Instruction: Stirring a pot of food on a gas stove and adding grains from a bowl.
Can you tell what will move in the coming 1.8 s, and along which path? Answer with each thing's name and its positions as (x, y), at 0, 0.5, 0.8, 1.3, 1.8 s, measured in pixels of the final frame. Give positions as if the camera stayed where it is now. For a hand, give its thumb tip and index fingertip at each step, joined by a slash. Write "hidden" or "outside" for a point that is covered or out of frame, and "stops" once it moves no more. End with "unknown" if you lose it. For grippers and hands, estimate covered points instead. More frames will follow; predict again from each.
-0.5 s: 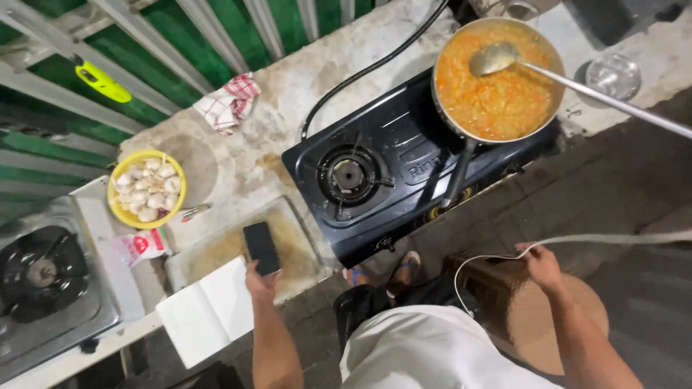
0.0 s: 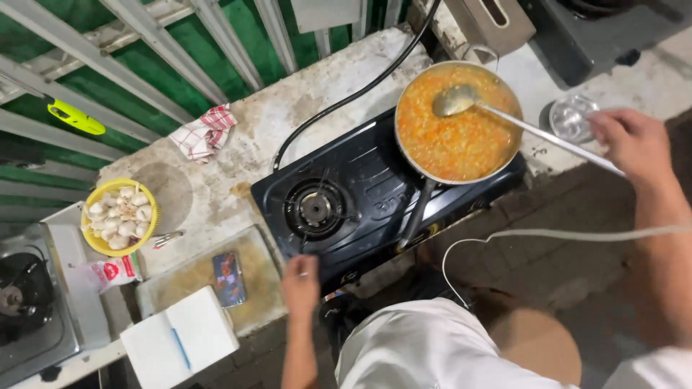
pan of orange vegetable soup with ladle: (458, 122) (454, 119) (451, 120) (448, 128) (360, 189)
left hand: (310, 259)/(312, 260) (426, 202)/(410, 213) (429, 204)/(417, 209) (420, 227)/(405, 226) (320, 298)/(311, 299)
right hand: (598, 119)/(592, 121) (498, 55)/(476, 50) (486, 40)/(488, 44) (484, 33)/(488, 38) (391, 106)/(396, 107)

